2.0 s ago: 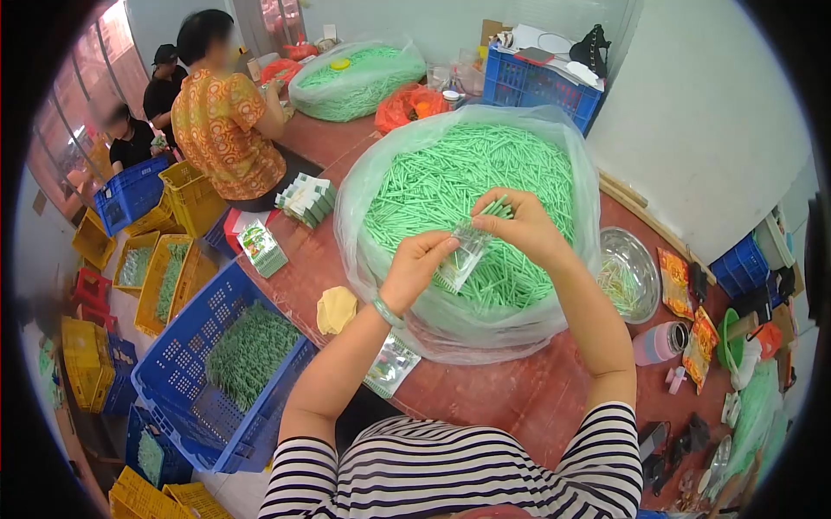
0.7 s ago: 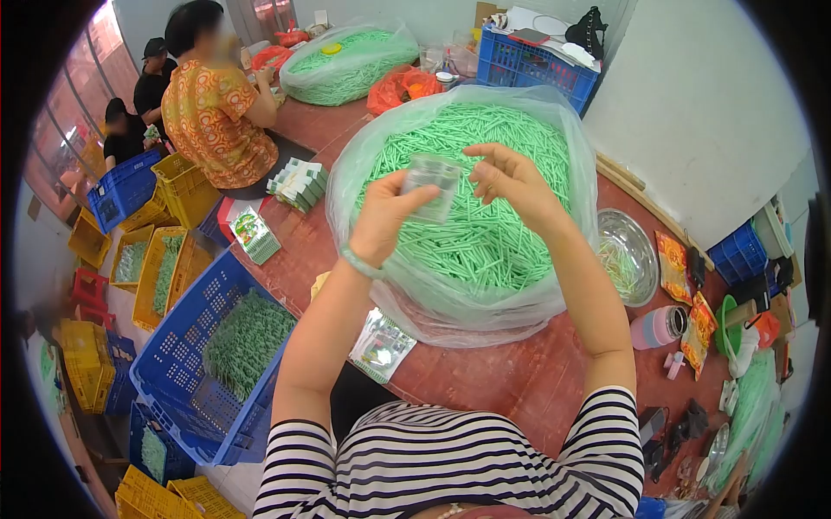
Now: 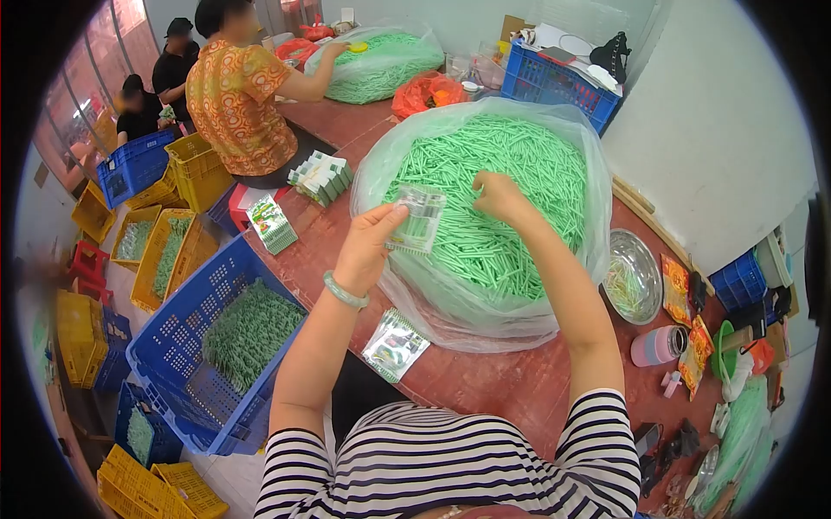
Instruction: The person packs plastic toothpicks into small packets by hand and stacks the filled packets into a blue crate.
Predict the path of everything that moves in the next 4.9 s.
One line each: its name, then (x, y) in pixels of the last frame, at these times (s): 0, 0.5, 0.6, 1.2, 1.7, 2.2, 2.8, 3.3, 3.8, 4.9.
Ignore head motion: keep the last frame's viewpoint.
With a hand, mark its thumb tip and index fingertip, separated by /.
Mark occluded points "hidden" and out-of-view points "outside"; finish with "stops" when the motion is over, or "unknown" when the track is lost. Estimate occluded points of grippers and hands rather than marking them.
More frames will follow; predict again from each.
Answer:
small clear plastic packet: (417, 219) (422, 232) (428, 235) (432, 238) (452, 243) (463, 242) (455, 243) (455, 239) (438, 245) (252, 407)
bunch of green plastic toothpicks: hidden hidden hidden (511, 193) (494, 200) (479, 209) hidden hidden hidden hidden
left hand: (401, 209)/(414, 206) (415, 219)/(425, 214) (419, 220)/(428, 216) (425, 221)/(433, 222) (443, 222)/(454, 224) (466, 247)/(469, 232) (461, 239)/(462, 222) (459, 237)/(464, 220) (424, 219)/(436, 212) (253, 399)/(258, 405)
right hand: (484, 199)/(481, 187) (482, 201)/(479, 192) (481, 202)/(478, 191) (500, 201)/(500, 197) (483, 213)/(481, 204) (474, 211)/(466, 196) (471, 219)/(465, 184) (449, 244)/(459, 180) (450, 223)/(446, 206) (480, 191)/(478, 181)

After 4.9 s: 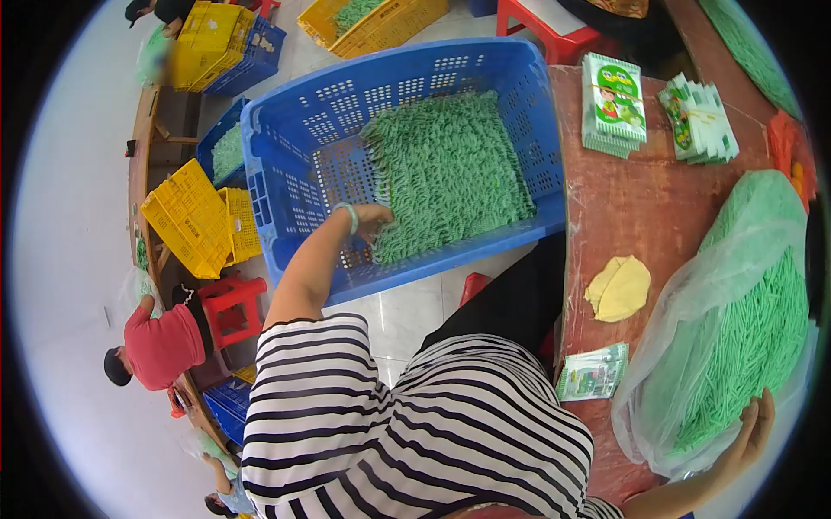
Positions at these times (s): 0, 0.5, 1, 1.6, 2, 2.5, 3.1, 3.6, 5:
small clear plastic packet: (592, 376) (592, 376) (592, 376) (591, 380) (590, 379) (596, 395) (659, 425) (700, 419) (716, 445)
bunch of green plastic toothpicks: hidden hidden hidden hidden hidden hidden (752, 426) (747, 426) (739, 479)
left hand: (389, 223)/(389, 226) (557, 285)/(553, 278) (597, 389)/(605, 371) (593, 385)/(595, 375) (594, 383)/(592, 376) (601, 403)/(606, 399) (678, 439)/(685, 437) (714, 440)/(722, 429) (728, 451)/(731, 441)
right hand: (755, 410)/(764, 392) (746, 422)/(755, 412) (764, 396)/(766, 389) (736, 394)/(750, 396) (739, 400)/(750, 399) (739, 404)/(751, 395) (748, 421)/(751, 413) (739, 423)/(743, 418) (733, 478)/(738, 472)

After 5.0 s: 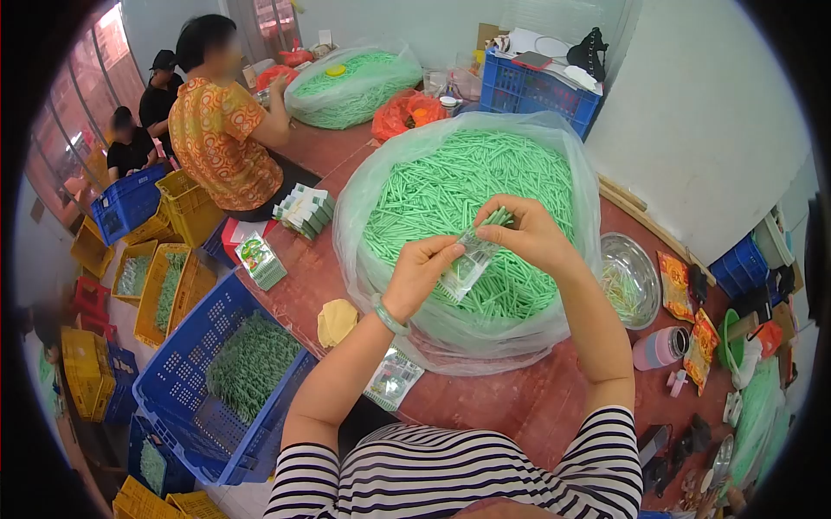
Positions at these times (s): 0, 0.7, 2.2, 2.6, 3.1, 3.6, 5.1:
small clear plastic packet: (467, 265) (489, 228) hidden hidden hidden hidden hidden
small clear plastic packet: (393, 378) (393, 378) (393, 378) (393, 378) (393, 378) (395, 375) (374, 372)
left hand: (461, 248)/(467, 245) (475, 199)/(490, 203) (233, 417)/(232, 419) (257, 429)/(259, 432) (383, 379)/(366, 365) (379, 369)/(376, 367) (349, 359)/(363, 351)
right hand: (481, 233)/(481, 227) (499, 214)/(495, 181) (458, 229)/(454, 222) (455, 229)/(448, 219) (536, 216)/(535, 210) (505, 200)/(503, 195) (494, 175)/(489, 162)

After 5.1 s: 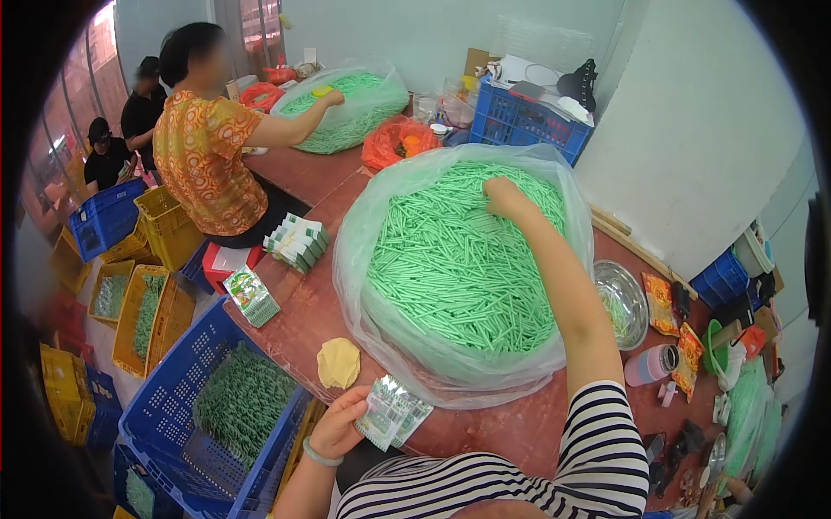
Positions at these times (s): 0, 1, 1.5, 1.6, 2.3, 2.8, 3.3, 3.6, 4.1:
small clear plastic packet: (386, 413) (429, 373) (453, 298) (459, 291) (492, 267) (474, 275) (473, 284) (472, 302) (482, 302)
bunch of green plastic toothpicks: hidden (513, 204) (518, 239) (522, 243) (531, 262) (532, 250) (530, 258) (548, 245) (514, 264)
left hand: (363, 404)/(376, 394) (423, 357)/(433, 344) (450, 285)/(453, 273) (456, 277)/(459, 266) (499, 258)/(504, 254) (478, 269)/(481, 263) (467, 284)/(469, 286) (466, 300)/(468, 307) (477, 297)/(484, 297)
right hand: (492, 209)/(487, 195) (505, 213)/(500, 204) (502, 245)/(503, 241) (504, 250)/(503, 244) (505, 261)/(500, 252) (515, 249)/(512, 246) (511, 262)/(509, 259) (526, 248)/(524, 246) (497, 275)/(495, 271)

